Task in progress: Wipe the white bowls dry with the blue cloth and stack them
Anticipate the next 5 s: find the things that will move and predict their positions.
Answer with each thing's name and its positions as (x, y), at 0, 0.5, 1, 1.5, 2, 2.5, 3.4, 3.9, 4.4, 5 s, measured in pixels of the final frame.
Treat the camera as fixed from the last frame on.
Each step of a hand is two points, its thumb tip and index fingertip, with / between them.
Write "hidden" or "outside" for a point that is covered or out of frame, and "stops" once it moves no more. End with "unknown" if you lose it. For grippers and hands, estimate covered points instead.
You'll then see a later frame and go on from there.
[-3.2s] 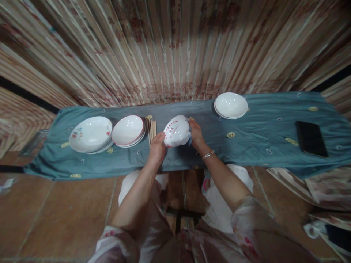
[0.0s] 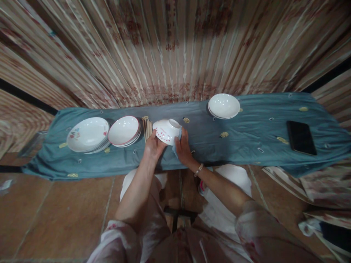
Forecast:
white bowl with red flower pattern: (167, 131) (166, 131) (169, 129) (175, 127) (174, 132) (176, 133) (179, 131) (175, 130) (173, 133) (170, 132)
light blue cloth: (178, 139) (177, 135) (168, 135) (166, 133) (172, 124) (180, 126) (191, 133) (189, 136) (188, 138) (181, 142)
left hand: (156, 129)/(160, 123) (155, 129)/(161, 123) (153, 125)/(164, 123) (157, 123)/(169, 125) (163, 123)/(174, 128) (171, 128)/(174, 132) (168, 128)/(170, 132) (162, 126)/(167, 128) (158, 129)/(164, 125) (156, 128)/(161, 124)
right hand: (176, 138)/(180, 127) (168, 146)/(172, 130) (167, 146)/(159, 138) (166, 142)/(161, 132) (173, 133)/(167, 121) (181, 125)/(176, 115) (189, 119)/(184, 120) (187, 121)/(185, 127) (187, 123)/(182, 126) (183, 133)/(180, 127)

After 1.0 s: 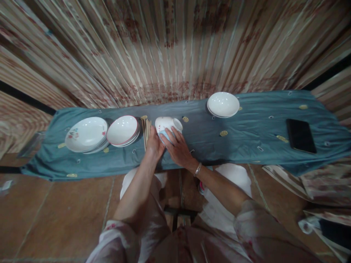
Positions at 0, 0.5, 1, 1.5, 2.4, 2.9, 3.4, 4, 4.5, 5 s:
white bowl with red flower pattern: (167, 128) (174, 126) (173, 132) (175, 132) (177, 130) (173, 130) (172, 132) (169, 132) stops
light blue cloth: (167, 134) (165, 132) (171, 123) (178, 125) (190, 132) (188, 135) (187, 137) (181, 142) (179, 138) (172, 134)
left hand: (152, 124)/(163, 122) (155, 122)/(168, 124) (161, 123)/(173, 127) (170, 127)/(173, 132) (167, 127)/(169, 132) (161, 126)/(166, 127) (157, 128)/(162, 125) stops
right hand: (166, 146)/(158, 137) (165, 141)/(159, 131) (171, 132)/(166, 120) (180, 124)/(174, 114) (188, 118)/(183, 119) (186, 120)/(184, 126) (186, 122)/(181, 125) (182, 132)/(179, 126) (176, 143)/(181, 129) (173, 145)/(167, 133)

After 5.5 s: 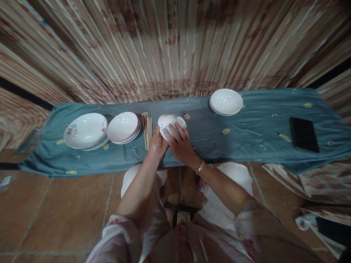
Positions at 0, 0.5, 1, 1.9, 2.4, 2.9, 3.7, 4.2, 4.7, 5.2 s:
white bowl with red flower pattern: (170, 126) (173, 125) (173, 129) (182, 128) (183, 128) (181, 127) (178, 129) (179, 129) (182, 127) (182, 127)
light blue cloth: (169, 132) (167, 132) (171, 121) (193, 124) (194, 123) (189, 113) (191, 127) (192, 131) (196, 128) (197, 122)
left hand: (158, 127)/(166, 121) (160, 125)/(166, 121) (170, 123)/(172, 125) (173, 124)/(175, 131) (174, 126)/(174, 133) (172, 129)/(174, 126) (167, 127)/(169, 130) (167, 126)/(168, 130) (172, 126)/(176, 127) (172, 126)/(173, 128)
right hand: (169, 142)/(163, 132) (168, 140)/(162, 129) (172, 130)/(168, 118) (187, 114)/(182, 113) (190, 112)/(187, 114) (188, 114)/(184, 109) (188, 116)/(184, 117) (190, 118)/(188, 124) (195, 115)/(192, 119) (197, 114)/(192, 113)

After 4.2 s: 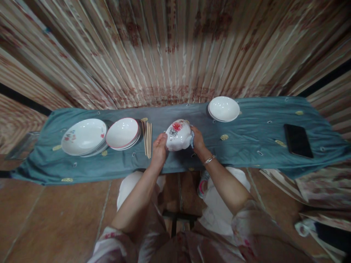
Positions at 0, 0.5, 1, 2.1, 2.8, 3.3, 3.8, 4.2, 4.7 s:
light blue cloth: (192, 137) (195, 134) (196, 128) (189, 135) (190, 131) (192, 129) (189, 129) (186, 127) (187, 138)
left hand: (168, 133)/(169, 137) (173, 133)/(176, 134) (172, 133)/(174, 134) (165, 131)/(167, 138) (165, 132)/(167, 138) (167, 133)/(170, 138) (165, 134)/(165, 128) (168, 131)/(169, 138) (164, 129)/(165, 136)
right hand: (190, 125)/(187, 130) (194, 122)/(191, 125) (196, 121)/(191, 119) (190, 125)/(185, 124) (190, 122)/(186, 122) (192, 121)/(187, 119) (190, 123)/(184, 119) (186, 123)/(181, 119) (186, 122)/(182, 127)

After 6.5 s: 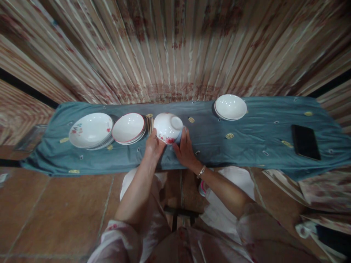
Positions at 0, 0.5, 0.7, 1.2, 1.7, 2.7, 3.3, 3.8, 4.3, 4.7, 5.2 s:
white bowl with red flower pattern: (168, 129) (167, 128) (166, 126) (168, 126) (170, 126) (172, 126) (170, 126) (168, 127) (167, 127) (172, 125) (174, 125)
light blue cloth: (179, 138) (176, 135) (176, 134) (175, 130) (178, 129) (182, 136) (179, 141) (177, 141) (176, 140) (177, 131) (186, 133)
left hand: (155, 127)/(160, 121) (156, 126)/(161, 120) (155, 126)/(161, 120) (159, 126)/(163, 123) (164, 125)/(166, 127) (166, 124)/(168, 125) (160, 127)/(163, 121) (157, 127)/(161, 121) (157, 127)/(161, 121) (165, 123)/(168, 126) (168, 124)/(170, 126)
right hand: (173, 143)/(183, 128) (167, 148)/(173, 131) (167, 147)/(172, 131) (169, 139)/(171, 125) (175, 134)/(176, 120) (181, 128)/(183, 119) (178, 134)/(181, 127) (175, 140)/(179, 130) (176, 144)/(174, 133) (176, 137)/(175, 124) (187, 124)/(185, 119)

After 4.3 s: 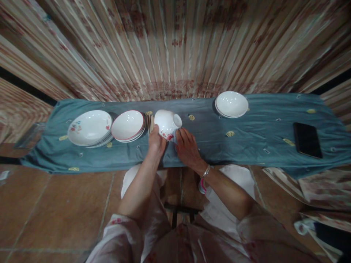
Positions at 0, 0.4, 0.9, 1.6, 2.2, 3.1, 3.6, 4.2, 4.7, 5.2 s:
white bowl with red flower pattern: (167, 124) (172, 123) (174, 123) (168, 124) (170, 123) (170, 123) (170, 123) (187, 126) (197, 126) (228, 100)
light blue cloth: (175, 137) (177, 129) (186, 130) (178, 131) (180, 128) (180, 132) (181, 126) (198, 143) (212, 150) (226, 129)
left hand: (156, 124)/(161, 118) (165, 120)/(168, 123) (168, 121)/(170, 123) (157, 124)/(162, 119) (161, 121)/(165, 121) (160, 122)/(164, 120) (161, 120)/(166, 121) (187, 135)/(184, 133) (194, 140)/(202, 139) (216, 109)/(204, 97)
right hand: (176, 142)/(174, 131) (176, 134)/(175, 121) (187, 121)/(185, 116) (179, 134)/(178, 124) (179, 131)/(180, 119) (180, 135)/(177, 126) (181, 131)/(181, 121) (200, 128)/(195, 125) (210, 130)/(208, 136) (239, 111)/(232, 113)

